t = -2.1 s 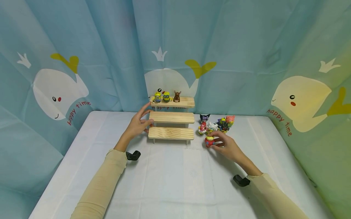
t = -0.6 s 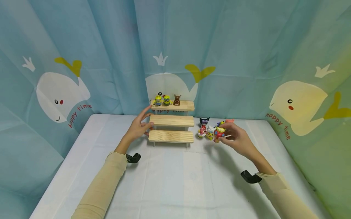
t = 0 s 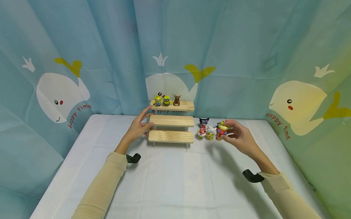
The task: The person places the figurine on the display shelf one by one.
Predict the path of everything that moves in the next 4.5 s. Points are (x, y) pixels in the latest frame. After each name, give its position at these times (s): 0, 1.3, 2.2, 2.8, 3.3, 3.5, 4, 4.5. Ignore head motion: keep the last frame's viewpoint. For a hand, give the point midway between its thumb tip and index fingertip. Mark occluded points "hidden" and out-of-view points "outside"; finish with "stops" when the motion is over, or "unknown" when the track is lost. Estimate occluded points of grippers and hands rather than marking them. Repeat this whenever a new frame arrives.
red and yellow figurine: (222, 130) (198, 101) (186, 99) stops
right hand: (228, 132) (204, 100) (192, 98) (191, 98) (191, 97) (191, 98) (203, 100) (217, 107)

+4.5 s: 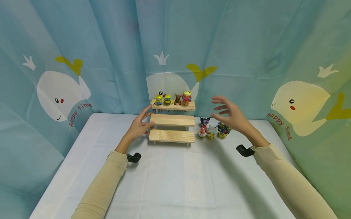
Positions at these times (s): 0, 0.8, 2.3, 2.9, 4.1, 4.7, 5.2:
right hand: (218, 107) (240, 120) (240, 130) (234, 132) (232, 132) (231, 131) (234, 131)

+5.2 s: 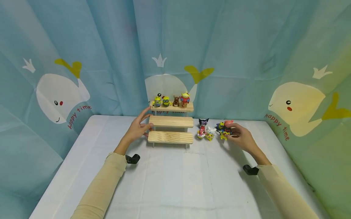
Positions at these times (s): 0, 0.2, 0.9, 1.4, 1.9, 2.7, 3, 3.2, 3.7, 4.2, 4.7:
dark figurine on yellow base: (225, 133) (226, 133) (231, 130) (231, 130) (225, 127) (199, 120) (189, 119) (182, 118) (170, 117) (163, 116) (159, 116)
right hand: (232, 132) (234, 131) (240, 129) (240, 129) (233, 127) (207, 120) (197, 118) (190, 117) (177, 115) (169, 115) (165, 116)

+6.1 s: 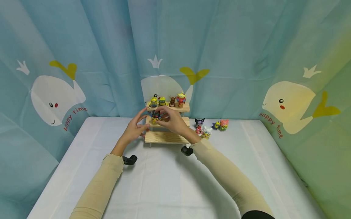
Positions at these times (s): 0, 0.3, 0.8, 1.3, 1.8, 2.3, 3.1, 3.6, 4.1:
right hand: (162, 117) (167, 117) (182, 118) (201, 120) (210, 121) (214, 123) (215, 128) (214, 131) (212, 131)

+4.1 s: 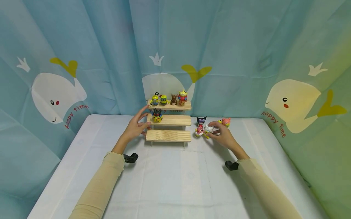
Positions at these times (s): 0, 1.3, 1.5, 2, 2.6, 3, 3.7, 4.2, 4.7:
white figurine on yellow base: (208, 131) (208, 131) (208, 131) (212, 132) (216, 134) (218, 134) (219, 132) (221, 128) (220, 127)
right hand: (214, 130) (214, 131) (214, 131) (218, 131) (223, 133) (224, 134) (226, 131) (228, 128) (227, 126)

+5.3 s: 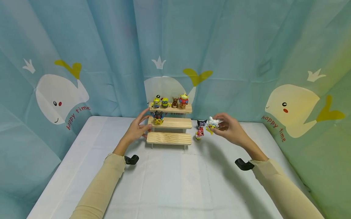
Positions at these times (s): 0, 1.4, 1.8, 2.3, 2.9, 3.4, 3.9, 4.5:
white figurine on yellow base: (212, 125) (183, 116) (177, 117) (172, 117) (168, 118) stops
right hand: (219, 124) (188, 116) (183, 115) (178, 116) (175, 118) stops

